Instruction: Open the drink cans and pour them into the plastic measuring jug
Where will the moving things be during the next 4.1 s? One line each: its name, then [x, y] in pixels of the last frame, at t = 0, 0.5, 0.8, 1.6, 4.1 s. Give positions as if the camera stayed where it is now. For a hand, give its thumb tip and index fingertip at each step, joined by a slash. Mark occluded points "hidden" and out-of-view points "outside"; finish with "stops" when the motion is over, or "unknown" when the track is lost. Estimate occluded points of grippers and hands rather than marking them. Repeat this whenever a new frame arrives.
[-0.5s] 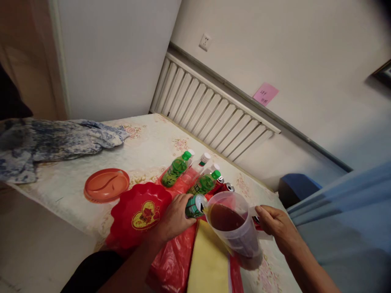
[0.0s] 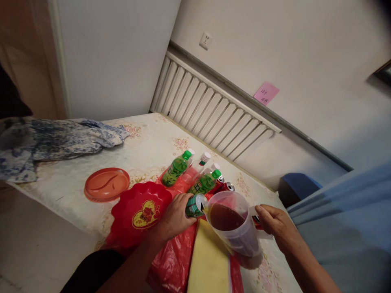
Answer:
green drink can: [194, 207] [195, 206] [195, 207] [195, 207] [191, 256]
clear plastic measuring jug: [235, 229] [236, 228] [236, 229] [233, 229] [208, 203]
left hand: [192, 216]/[194, 196] [192, 216]/[195, 197] [193, 216]/[195, 197] [192, 217]/[195, 198] [198, 276]/[184, 238]

